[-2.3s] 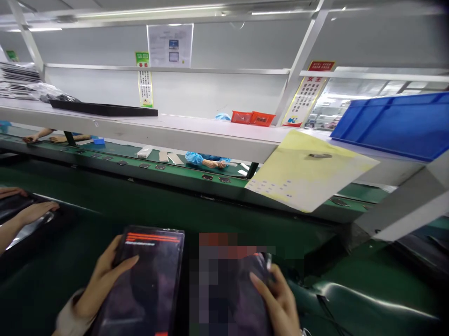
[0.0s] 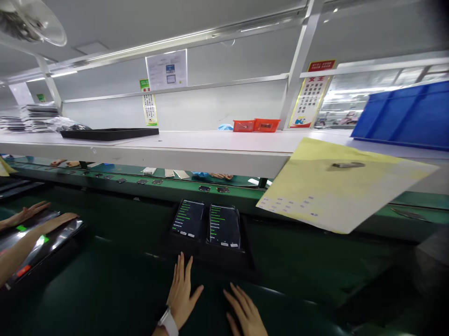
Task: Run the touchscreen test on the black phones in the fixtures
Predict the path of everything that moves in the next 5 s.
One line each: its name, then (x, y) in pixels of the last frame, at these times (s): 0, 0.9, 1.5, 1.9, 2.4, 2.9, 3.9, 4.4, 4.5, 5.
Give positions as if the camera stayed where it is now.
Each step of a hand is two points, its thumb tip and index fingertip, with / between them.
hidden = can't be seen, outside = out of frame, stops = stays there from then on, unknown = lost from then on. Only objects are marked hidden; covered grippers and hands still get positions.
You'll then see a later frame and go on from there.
left hand: (198, 283)/(192, 258) (182, 262)/(184, 258) (188, 275)/(192, 276) stops
right hand: (229, 308)/(220, 288) (181, 238)/(178, 233) (189, 325)/(174, 284) (188, 324)/(173, 284) (185, 326)/(174, 283) unknown

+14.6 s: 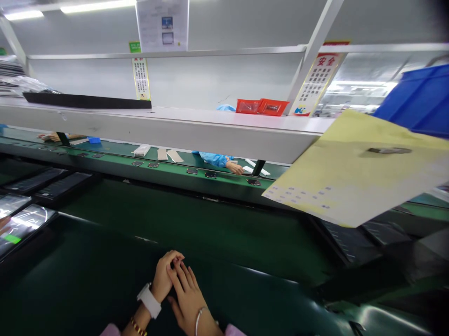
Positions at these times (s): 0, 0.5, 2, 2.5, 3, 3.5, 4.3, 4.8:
black touchscreen phone: (11, 205) (11, 205) (11, 205) (48, 248) (78, 282) (151, 276) (152, 273) (149, 287)
black touchscreen phone: (24, 227) (24, 227) (24, 227) (112, 267) (142, 280) (210, 287) (209, 283) (221, 293)
black fixture tray: (18, 233) (18, 233) (18, 233) (68, 282) (100, 313) (182, 319) stops
right hand: (177, 304)/(167, 269) (177, 305)/(166, 269) (177, 304)/(167, 269) (175, 302)/(166, 267) (194, 275)/(199, 250) (224, 315)/(211, 299) (223, 286)/(232, 281) unknown

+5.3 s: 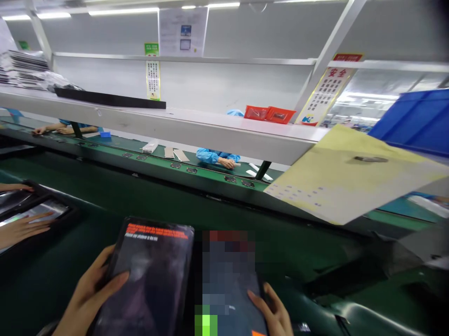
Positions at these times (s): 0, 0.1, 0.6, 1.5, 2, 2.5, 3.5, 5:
black touchscreen phone: (147, 285) (148, 277) (156, 265) stops
black touchscreen phone: (232, 289) (221, 294) (218, 283) (216, 271) stops
left hand: (132, 263)/(127, 243) (141, 252)/(136, 239) (137, 261)/(130, 238) (130, 279)/(128, 255) (131, 277)/(136, 256) (134, 274)/(140, 260) (130, 277)/(133, 254) (172, 250)/(178, 233)
right hand: (247, 288)/(253, 292) (240, 284)/(247, 290) (234, 292)/(244, 272) (201, 312)/(224, 269) (199, 312)/(216, 271) (200, 311)/(215, 272) (209, 301)/(230, 269) (200, 268)/(200, 244)

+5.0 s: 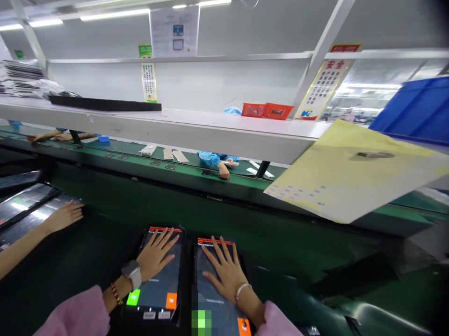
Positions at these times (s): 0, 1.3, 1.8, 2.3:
black touchscreen phone: (159, 273) (160, 269) (157, 275) (153, 284)
black touchscreen phone: (220, 286) (220, 286) (220, 286) (222, 295)
left hand: (174, 255)/(179, 237) (145, 259)/(139, 255) unknown
right hand: (203, 271)/(202, 246) (204, 290)/(213, 251) unknown

